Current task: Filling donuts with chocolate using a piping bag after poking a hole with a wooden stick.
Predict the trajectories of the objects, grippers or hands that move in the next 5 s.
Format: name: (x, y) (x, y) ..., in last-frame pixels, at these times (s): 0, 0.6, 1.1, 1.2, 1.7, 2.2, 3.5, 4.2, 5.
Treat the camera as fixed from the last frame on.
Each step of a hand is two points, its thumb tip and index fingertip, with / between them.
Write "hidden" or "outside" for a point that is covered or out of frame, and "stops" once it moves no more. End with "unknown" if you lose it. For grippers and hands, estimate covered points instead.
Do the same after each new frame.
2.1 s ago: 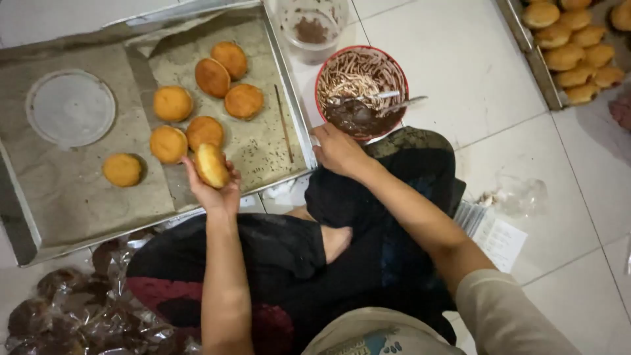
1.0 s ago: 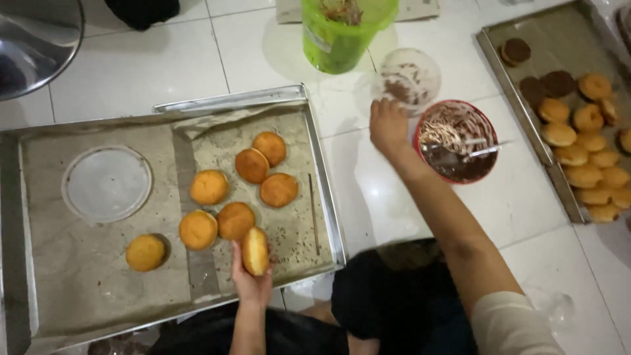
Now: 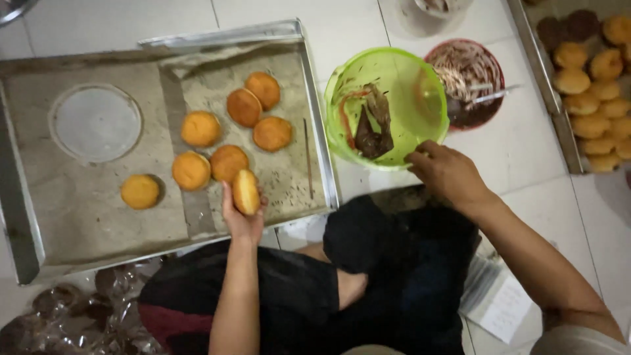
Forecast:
golden donut: (246, 191) (247, 190) (255, 185) (258, 185) (263, 192) (254, 205) stops
chocolate-filled piping bag: (373, 124) (374, 152) (378, 158) (378, 159) (382, 163) (426, 208) outside (602, 84) (533, 85)
green plastic bucket: (386, 108) (398, 159) stops
left hand: (222, 180)/(244, 178) (225, 177)/(244, 176) (232, 174)/(248, 172) (242, 170)/(243, 169) (277, 193)/(246, 178) (364, 186)/(359, 162) outside (508, 87)/(514, 77) (508, 126)/(521, 152)
right hand: (412, 168)/(412, 160) (368, 171)/(375, 169) (378, 164)/(383, 162) (380, 166)/(383, 160) (384, 159)/(389, 154) (435, 137)/(441, 134) outside (548, 82)/(535, 44) (493, 84)/(488, 69)

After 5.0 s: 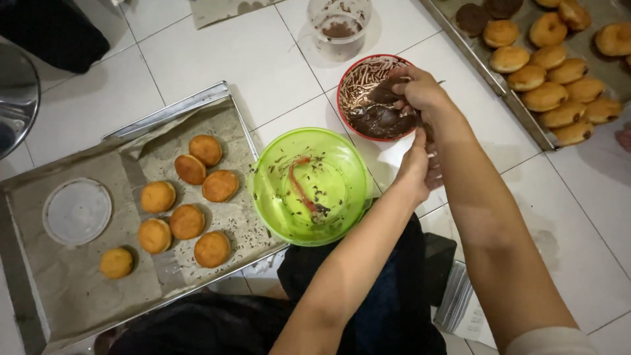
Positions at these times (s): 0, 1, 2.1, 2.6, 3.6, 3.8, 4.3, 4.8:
golden donut: (212, 249) (212, 249) (212, 249) (212, 249) (186, 263) (179, 275) (172, 299) (147, 298)
chocolate-filled piping bag: (390, 91) (408, 107) (407, 99) (408, 104) (303, 231) (265, 273) (241, 300) (248, 286)
left hand: (419, 125)/(439, 147) (397, 109)/(395, 112) (275, 191)/(276, 176) (157, 269)/(153, 260) (179, 276)/(180, 241) (138, 280)/(167, 239) (144, 296)/(164, 267) (120, 308)/(142, 272)
right hand: (398, 89)/(389, 77) (400, 110)/(406, 112) (399, 117)/(396, 97) (403, 120)/(407, 122) (311, 261)/(305, 218) (274, 288)/(254, 255) (237, 317)/(232, 270) (245, 309)/(241, 259)

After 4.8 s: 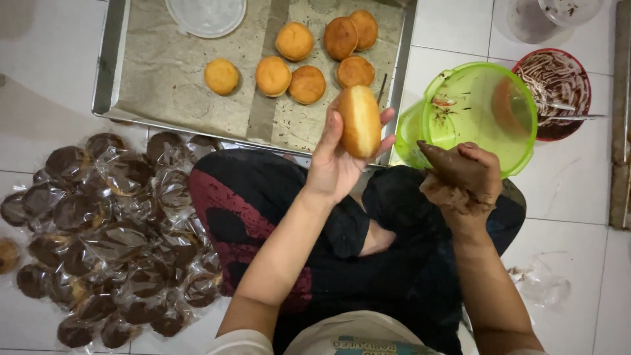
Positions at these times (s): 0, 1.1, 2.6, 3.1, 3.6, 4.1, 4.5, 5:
golden donut: (360, 121) (369, 122) (372, 122) (384, 129) (387, 139) (386, 146) (391, 149) (399, 148)
chocolate-filled piping bag: (456, 170) (460, 166) (463, 167) (464, 168) (476, 175) (476, 171) (475, 169) (478, 161)
left hand: (332, 113)/(353, 96) (340, 113)/(384, 110) (376, 155)/(354, 86) (395, 161)/(357, 97) (399, 158)/(379, 132) (414, 170)/(360, 136) (419, 177)/(366, 132) (390, 149)/(381, 128)
right hand: (438, 187)/(460, 143) (453, 186)/(474, 140) (470, 187)/(485, 138) (472, 188)/(485, 137) (483, 197)/(493, 146) (480, 197)/(490, 146) (455, 189)/(487, 141) (461, 181)/(461, 153)

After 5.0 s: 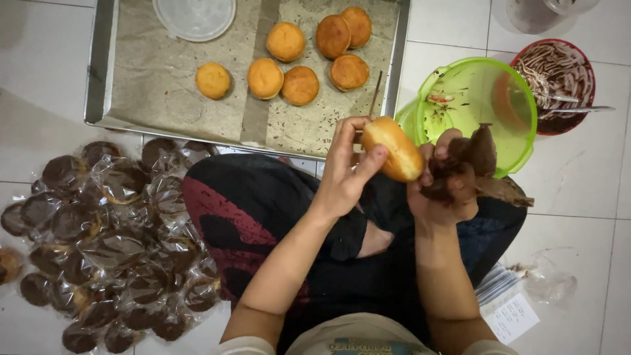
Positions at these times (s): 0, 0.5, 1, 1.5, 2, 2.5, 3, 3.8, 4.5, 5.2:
golden donut: (392, 149) (398, 153) (419, 156) (439, 152) (445, 146) (450, 120) (449, 136) (445, 140) (436, 144) (432, 155)
chocolate-filled piping bag: (473, 161) (479, 153) (483, 135) (481, 128) (480, 119) (504, 123) (524, 122) (517, 129) (489, 144) (478, 150)
left hand: (383, 151)/(374, 128) (412, 174)/(366, 143) (421, 188)/(387, 147) (430, 188)/(422, 154) (429, 183)/(421, 160) (443, 163)/(416, 107) (415, 143)/(421, 129) (456, 171)/(445, 104) (441, 169)/(449, 120) (429, 172)/(452, 126)
right hand: (456, 181)/(457, 153) (466, 173)/(465, 151) (479, 154)/(464, 129) (474, 152)/(450, 131) (476, 156)/(443, 132) (484, 147)/(469, 122) (497, 144)/(495, 119) (476, 140)/(498, 127) (431, 155)/(488, 137) (420, 174)/(502, 140)

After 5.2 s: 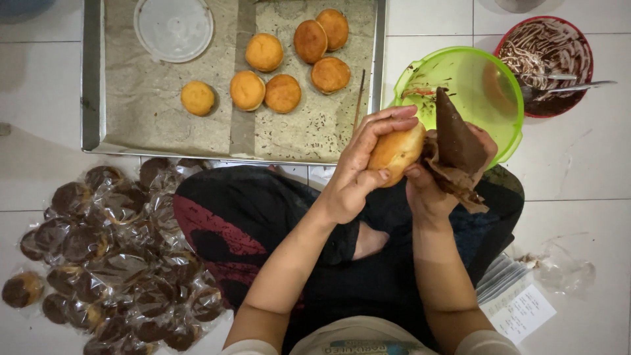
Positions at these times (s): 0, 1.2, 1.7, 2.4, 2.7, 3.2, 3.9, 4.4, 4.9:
golden donut: (396, 153) (382, 141) (390, 140) (384, 146) (379, 140) (375, 142) (369, 140) (364, 136) (361, 134)
chocolate-filled piping bag: (456, 141) (453, 137) (479, 133) (485, 135) (467, 173) (450, 185) (435, 192) (433, 180) (425, 178)
left hand: (394, 170)/(413, 121) (371, 152)/(377, 98) (411, 172)/(384, 124) (407, 175)/(382, 152) (399, 170)/(375, 128) (391, 168)/(365, 125) (368, 161)/(380, 128) (363, 129)/(386, 125) (356, 130)/(382, 123)
right hand: (401, 171)/(480, 129) (410, 166)/(467, 128) (450, 157)/(463, 130) (449, 166)/(476, 139) (521, 210)/(480, 161) (439, 197)/(454, 169) (449, 215)/(433, 166) (447, 208)/(433, 153) (433, 205)/(429, 160)

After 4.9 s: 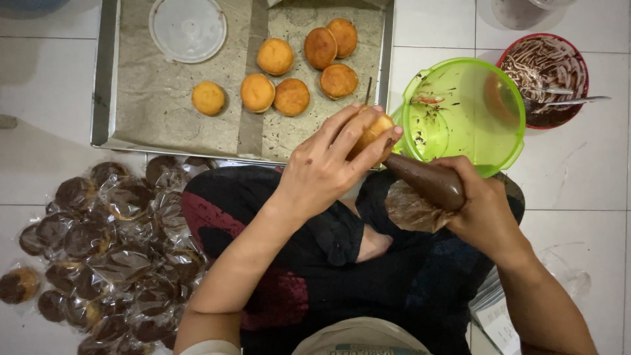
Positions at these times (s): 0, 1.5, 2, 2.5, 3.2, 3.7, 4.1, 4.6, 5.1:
golden donut: (373, 136) (359, 137) (364, 140) (356, 147) (353, 145) (353, 146) (347, 149) (348, 152) (352, 155)
chocolate-filled piping bag: (430, 182) (439, 185) (434, 181) (443, 184) (432, 182) (436, 180) (444, 185) (436, 185) (430, 184)
left hand: (367, 133)/(395, 126) (360, 169)/(370, 120) (355, 144)/(394, 140) (364, 177)/(365, 130) (358, 167)/(375, 142) (354, 166)/(373, 145) (355, 180)/(353, 134) (359, 182)/(366, 142) (352, 178)/(377, 153)
right hand: (437, 208)/(434, 165) (452, 220)/(449, 168) (451, 205)/(457, 165) (464, 212)/(459, 164) (442, 207)/(463, 169) (449, 210)/(466, 167) (465, 219)/(462, 169) (454, 215)/(465, 173) (448, 208)/(464, 174)

